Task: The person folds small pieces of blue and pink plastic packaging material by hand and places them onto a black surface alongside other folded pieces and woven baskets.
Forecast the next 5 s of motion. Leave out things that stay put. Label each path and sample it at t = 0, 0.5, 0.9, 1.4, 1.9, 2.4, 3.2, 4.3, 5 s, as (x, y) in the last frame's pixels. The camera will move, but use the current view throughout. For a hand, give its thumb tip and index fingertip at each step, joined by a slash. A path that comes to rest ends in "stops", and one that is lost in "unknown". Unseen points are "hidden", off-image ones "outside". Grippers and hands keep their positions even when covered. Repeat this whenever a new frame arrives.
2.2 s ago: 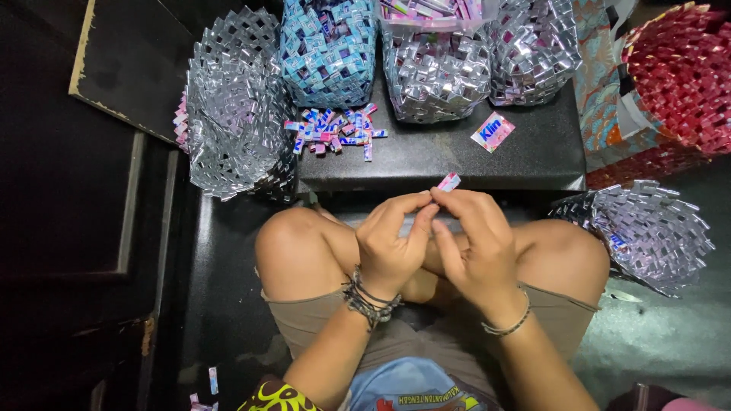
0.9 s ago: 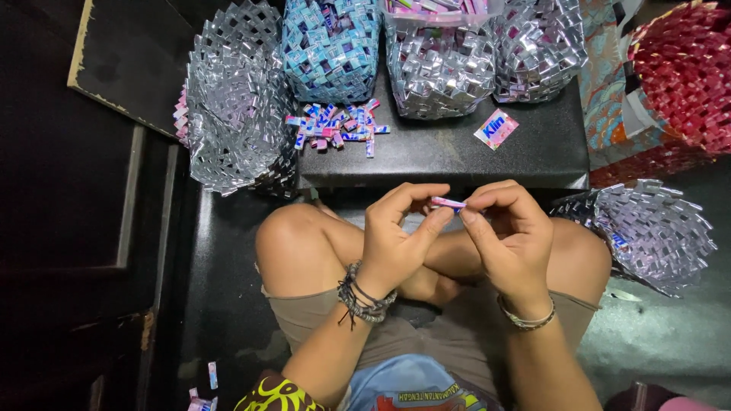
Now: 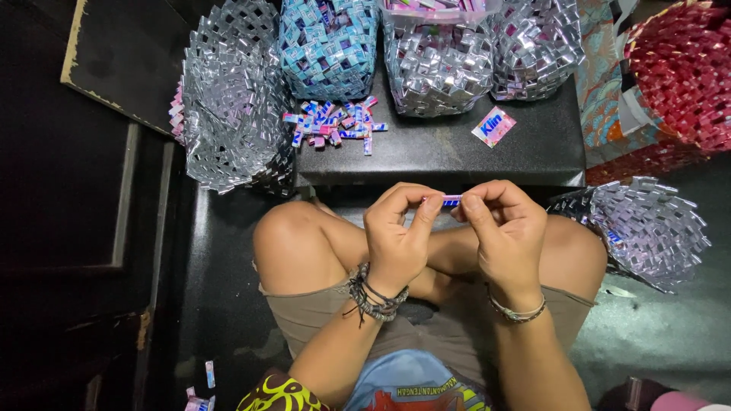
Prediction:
folded pink and blue wrapper strip: (449, 200) (450, 203) (442, 194) (437, 205) (432, 203) (435, 214) (431, 198) (418, 193) (422, 187)
left hand: (435, 195)/(442, 199) (440, 199)/(445, 199) (444, 202)/(457, 181) (444, 201)/(466, 204) (445, 199)/(473, 198) (410, 199)/(448, 200) (435, 198)/(463, 181) (416, 193)/(449, 186) (413, 168)/(434, 176)
right hand: (466, 195)/(463, 202) (446, 205)/(449, 204) (449, 205)/(457, 203) (444, 224)/(445, 209) (439, 218)/(433, 218) (443, 211)/(433, 224) (449, 215)/(450, 204) (427, 207)/(423, 223) (432, 190)/(427, 209)

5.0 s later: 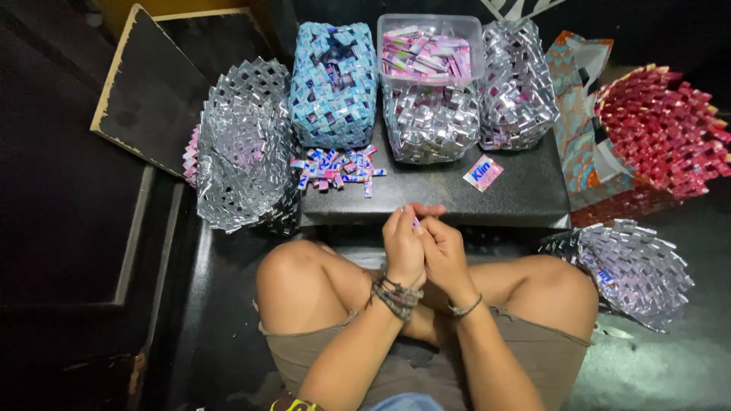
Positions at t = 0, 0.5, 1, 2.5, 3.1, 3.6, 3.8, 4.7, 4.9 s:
folded pink and blue wrapper strip: (416, 223) (429, 206) (422, 194) (609, 235) (601, 252) (595, 265) stops
pink and blue Klin wrapper piece: (482, 174) (482, 174) (482, 174) (482, 174) (508, 189) (461, 195) (452, 195) (443, 186) (439, 190)
left hand: (408, 206)/(427, 213) (427, 200)/(441, 181) (419, 195)/(425, 196) (470, 210)/(472, 202) (504, 206)/(512, 200) (456, 219)/(460, 206) (451, 214)/(454, 202) (433, 190)/(434, 190) (437, 190)/(431, 195)
right hand: (425, 226)/(421, 243) (445, 212)/(445, 231) (428, 192)/(428, 189) (630, 245)/(634, 239) (621, 258)/(627, 250) (467, 205)/(476, 190) (460, 200)/(468, 194) (454, 190)/(463, 169) (451, 194)/(458, 181)

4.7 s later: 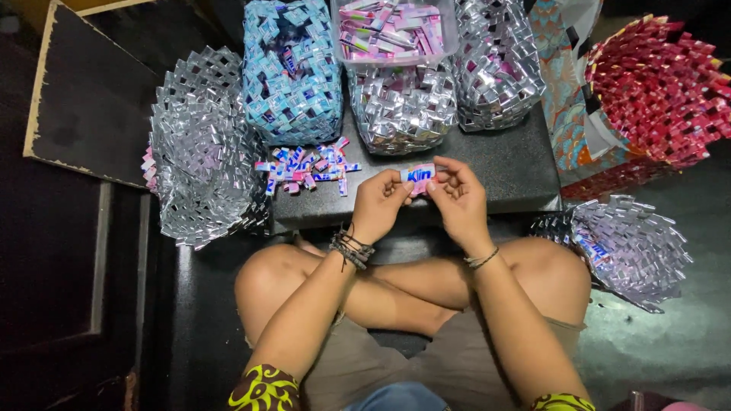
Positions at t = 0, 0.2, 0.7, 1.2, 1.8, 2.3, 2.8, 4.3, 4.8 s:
pink and blue Klin wrapper piece: (419, 178) (416, 183) (422, 182) (412, 171) (422, 178) (457, 168) (455, 180) (403, 198) (398, 194)
pink and blue wrapper piece: hidden hidden hidden hidden hidden (415, 170) (457, 158) (442, 143) (442, 143)
left hand: (408, 186)/(409, 185) (411, 185)/(406, 191) (406, 181)/(406, 179) (398, 176)/(398, 175) (406, 181)/(405, 179) (410, 181)/(411, 177) (435, 184)/(433, 165) (381, 188)/(384, 183) (392, 189)/(396, 188)
right hand: (429, 185)/(437, 161) (427, 188)/(434, 173) (441, 179)/(448, 171) (424, 171)/(429, 156) (420, 184)/(428, 166) (454, 167)/(459, 168) (453, 181)/(457, 182) (415, 190)/(411, 183) (412, 195)/(402, 189)

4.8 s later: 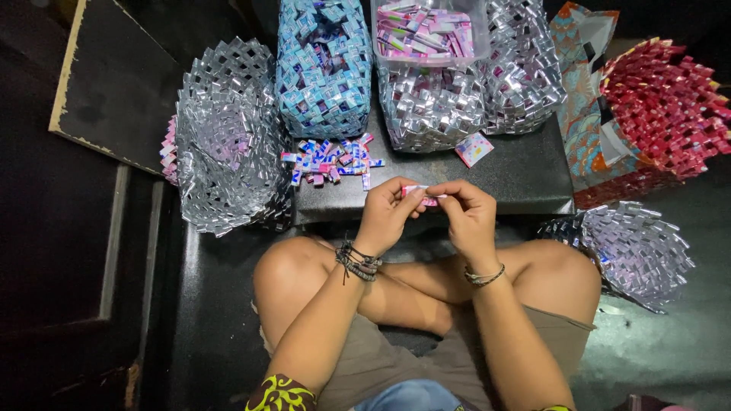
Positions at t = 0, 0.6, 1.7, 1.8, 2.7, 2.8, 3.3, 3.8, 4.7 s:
left hand: (419, 191)/(423, 190) (415, 184)/(422, 187) (415, 185)/(421, 189) (416, 184)/(420, 189) (409, 178)/(418, 184) (407, 177)/(418, 184) (417, 182)/(420, 185) (422, 183)/(422, 188) (409, 178)/(416, 187)
right hand: (439, 198)/(431, 191) (428, 183)/(428, 182) (424, 185)/(426, 183) (422, 185)/(426, 181) (439, 176)/(438, 180) (439, 175)/(437, 179) (426, 181)/(428, 182) (427, 181)/(429, 186) (429, 201)/(431, 173)

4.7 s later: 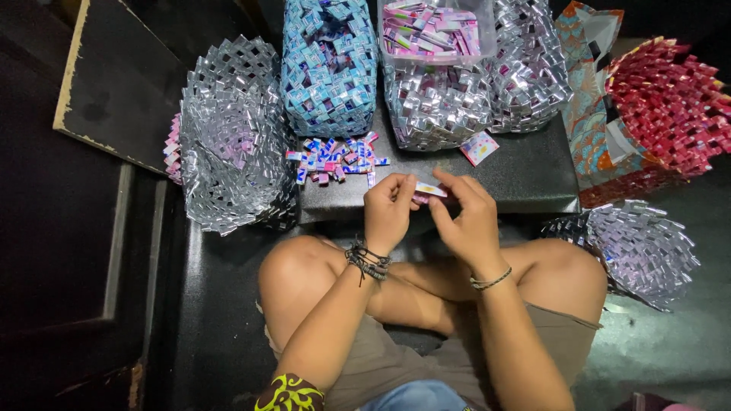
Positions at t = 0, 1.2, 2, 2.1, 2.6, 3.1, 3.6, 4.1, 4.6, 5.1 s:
left hand: (410, 179)/(418, 187) (423, 181)/(414, 209) (423, 186)/(428, 197) (423, 185)/(428, 198) (417, 180)/(430, 193) (412, 180)/(422, 193) (410, 180)/(425, 187) (426, 193)/(427, 193) (428, 199)/(433, 194) (421, 196)/(428, 200)
right hand: (431, 201)/(433, 174) (437, 193)/(440, 172) (444, 193)/(449, 170) (443, 194)/(450, 170) (443, 196)/(450, 171) (444, 195)/(451, 170) (445, 194)/(451, 169) (445, 199)/(447, 174) (445, 199)/(444, 177) (443, 196)/(446, 183)

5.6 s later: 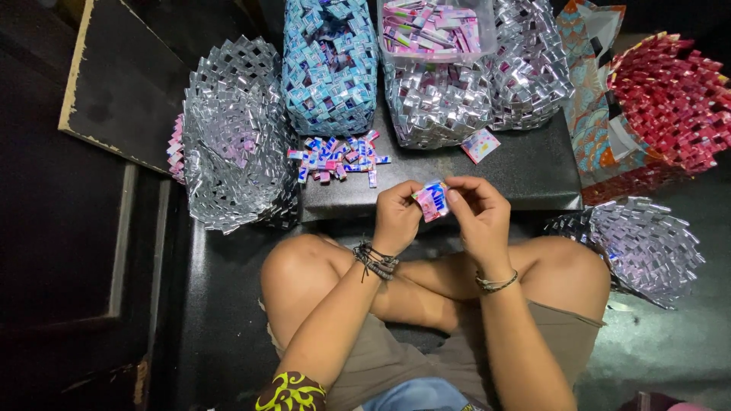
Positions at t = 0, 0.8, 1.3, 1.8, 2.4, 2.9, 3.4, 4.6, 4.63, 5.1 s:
pink and blue Klin wrapper piece: (432, 201) (437, 210) (450, 226) (450, 233) (467, 256) (488, 267) (478, 273) (468, 213) (468, 213) (458, 223)
left hand: (432, 195)/(431, 203) (437, 195)/(428, 189) (441, 210)/(441, 213) (441, 209)/(450, 214) (469, 261)/(461, 242) (486, 282)/(476, 257) (467, 290)/(454, 260) (469, 215)/(471, 212) (469, 214)/(471, 212) (450, 209)/(465, 225)
right hand: (446, 194)/(446, 183) (430, 240)/(451, 221) (457, 219)/(475, 204) (457, 217)/(457, 220) (453, 248)/(475, 243) (471, 269)/(491, 264) (503, 302)/(504, 278) (473, 214)/(475, 207) (472, 213)/(474, 209) (473, 212)/(469, 226)

